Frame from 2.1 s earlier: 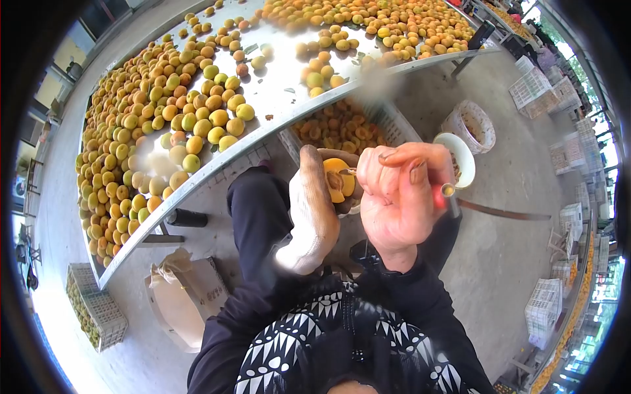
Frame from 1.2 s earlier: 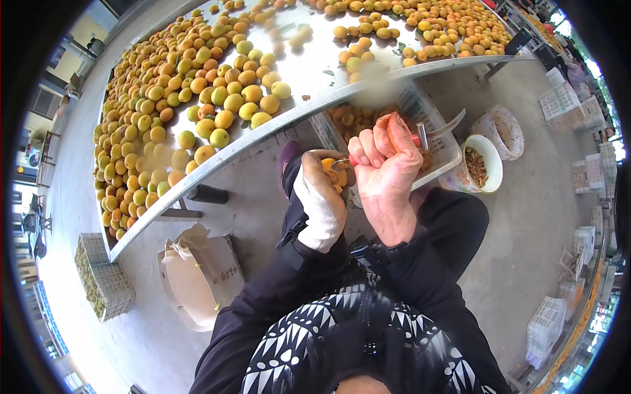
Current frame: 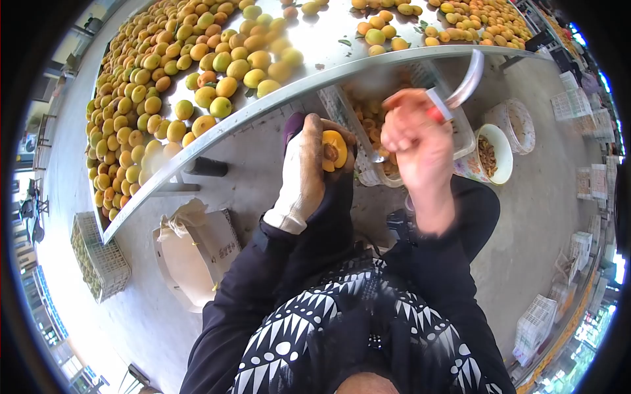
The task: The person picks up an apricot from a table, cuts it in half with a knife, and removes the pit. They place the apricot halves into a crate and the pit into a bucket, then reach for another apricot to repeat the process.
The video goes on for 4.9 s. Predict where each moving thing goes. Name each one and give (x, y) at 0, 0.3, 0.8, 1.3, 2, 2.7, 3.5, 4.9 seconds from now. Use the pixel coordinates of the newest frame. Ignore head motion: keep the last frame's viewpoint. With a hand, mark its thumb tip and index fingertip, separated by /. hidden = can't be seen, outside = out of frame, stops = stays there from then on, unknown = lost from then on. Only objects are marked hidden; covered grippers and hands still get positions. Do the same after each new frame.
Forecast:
red-handled curved knife: (442, 108) (364, 188) (460, 201) (551, 169) (393, 173) (389, 168) (426, 168) (420, 239)
apricot half: (333, 151) (361, 155) (403, 185) hidden hidden hidden hidden hidden
yellow-orange apricot: hidden hidden hidden hidden hidden hidden (365, 187) (379, 235)
left hand: (312, 117)/(347, 141) (360, 140)/(368, 149) (392, 157)/(406, 174) (398, 130)/(393, 132) (189, 76)/(185, 73) (191, 52)/(193, 37) (372, 234)/(353, 142) (365, 312)/(370, 154)
right hand: (412, 102)/(399, 108) (362, 182)/(372, 165) (450, 187)/(460, 187) (542, 155)/(537, 154) (371, 184)/(373, 183) (367, 175)/(368, 177) (403, 180)/(384, 170) (410, 259)/(396, 233)

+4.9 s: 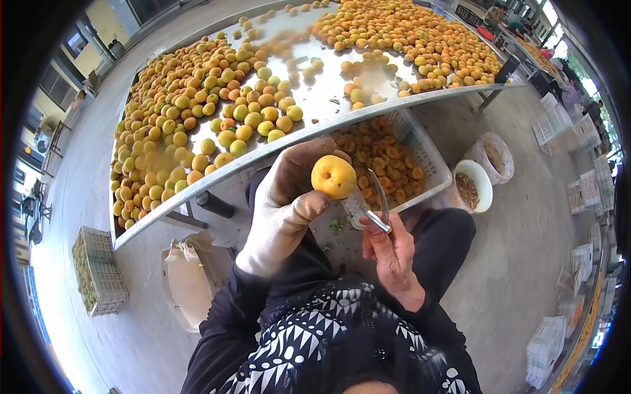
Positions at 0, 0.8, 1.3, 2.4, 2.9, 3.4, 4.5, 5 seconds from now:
red-handled curved knife: (381, 220) (361, 218) (364, 215) (358, 203) (356, 201) (359, 200) stops
yellow-orange apricot: (333, 177) (326, 176) (332, 173) (351, 172) (353, 168) (353, 170) (364, 170) (354, 170)
left hand: (325, 204)/(331, 148) (315, 203)/(328, 148) (327, 200)/(333, 146) (346, 169)/(348, 150) (342, 154)/(359, 162) (354, 159)/(353, 155) (357, 150)/(363, 167) (342, 144)/(356, 161)
right hand: (373, 232)/(365, 221) (348, 231)/(357, 217) (354, 226)/(362, 219) (353, 215)/(364, 213) (352, 210)/(364, 212) (354, 209)/(368, 213) (360, 204)/(370, 210) (358, 205)/(373, 209)

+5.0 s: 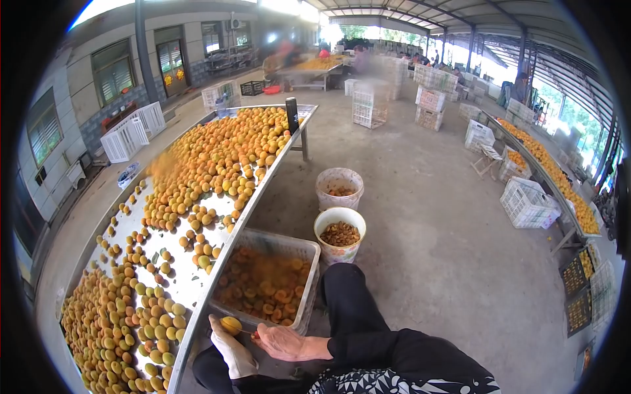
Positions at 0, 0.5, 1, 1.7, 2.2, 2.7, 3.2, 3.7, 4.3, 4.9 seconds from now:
red-handled curved knife: (252, 334) (254, 334) (259, 302) (246, 318) (266, 283) (264, 275) (252, 302) (235, 325) (211, 330) (212, 332)
yellow-orange apricot: (231, 325) (233, 323) (243, 324) (235, 329) (230, 332) (235, 331) (246, 328) (232, 344) (225, 349) (217, 354)
left hand: (209, 318)/(228, 318) (214, 317)/(233, 320) (230, 316)/(239, 319) (228, 319)/(246, 319) (206, 328)/(229, 318) (210, 323)/(235, 320) (217, 320)/(238, 315) (209, 341)/(227, 331) (203, 355)/(221, 352) (192, 349)/(212, 341)
right hand: (256, 341)/(268, 334) (257, 340)/(268, 333) (252, 316)/(262, 321) (240, 318)/(254, 318) (255, 291)/(257, 294) (249, 279)/(246, 287) (230, 304)/(227, 307) (211, 331)/(212, 330) (198, 338)/(201, 341) (194, 337)/(196, 338)

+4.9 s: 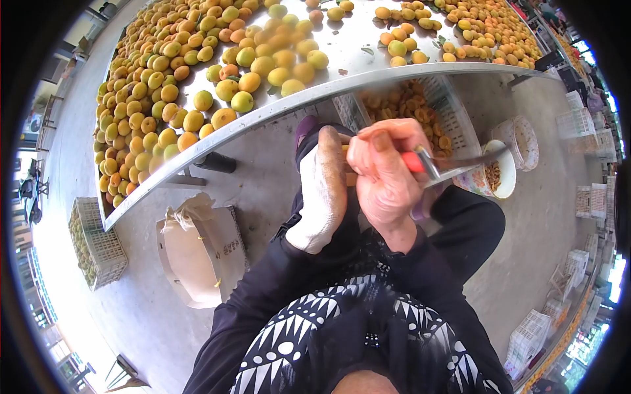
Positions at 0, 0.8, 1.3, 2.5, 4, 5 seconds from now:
red-handled curved knife: (427, 164) (430, 140) (420, 138) (391, 112) (529, 225) (432, 159)
yellow-orange apricot: (348, 167) (343, 159) (341, 162) (333, 162) hidden hidden
left hand: (321, 130)/(354, 142) (318, 127)/(348, 144) (313, 131)/(337, 142) (314, 129)/(338, 147) (419, 139)/(421, 141) (219, 62)/(214, 63)
right hand: (380, 134)/(375, 134) (392, 119)/(380, 122) (380, 113)/(368, 121) (383, 94)/(377, 111) (515, 211)/(512, 209) (416, 167)/(413, 170)

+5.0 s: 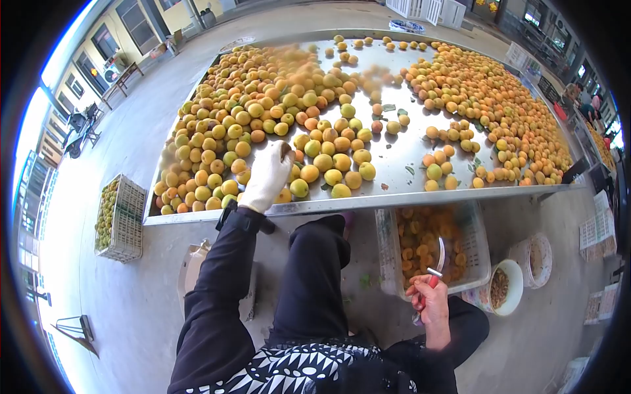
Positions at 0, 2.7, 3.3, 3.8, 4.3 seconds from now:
red-handled curved knife: (434, 276) (432, 287) (467, 318) (453, 351) (445, 354)
yellow apricot: hidden hidden (449, 319) (429, 352) (426, 356)
left hand: (292, 152)/(288, 149) (303, 93)/(303, 79) (448, 358)/(454, 296) (418, 372)/(437, 331) (419, 378)/(438, 340)
right hand: (418, 280)/(416, 281) (416, 293)/(413, 296) (463, 327)/(447, 306) (438, 361)/(437, 344) (429, 364)/(431, 343)

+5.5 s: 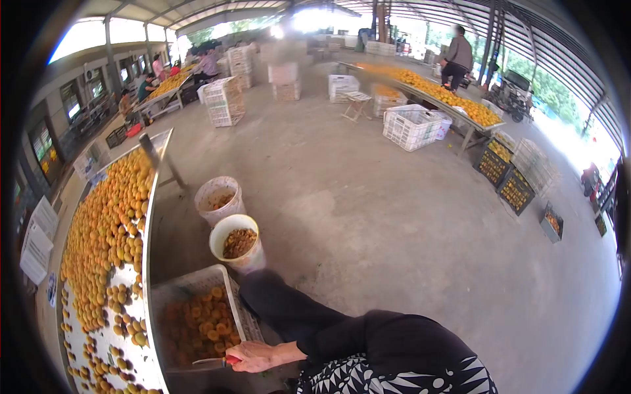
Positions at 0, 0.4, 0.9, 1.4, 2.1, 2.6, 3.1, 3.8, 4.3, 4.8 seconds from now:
red-handled curved knife: (226, 361) (208, 385) outside outside outside outside (178, 389) (222, 382) (221, 379) (217, 384)
yellow apricot: hidden outside outside outside outside outside outside outside (181, 390) outside
left hand: outside outside outside outside outside outside outside outside/(165, 387) (202, 392)/(164, 386) outside
right hand: (235, 367)/(237, 360) (215, 391)/(214, 386) outside outside outside outside (179, 384)/outside (228, 391)/(222, 383) (225, 386)/(224, 380) (223, 393)/(222, 386)

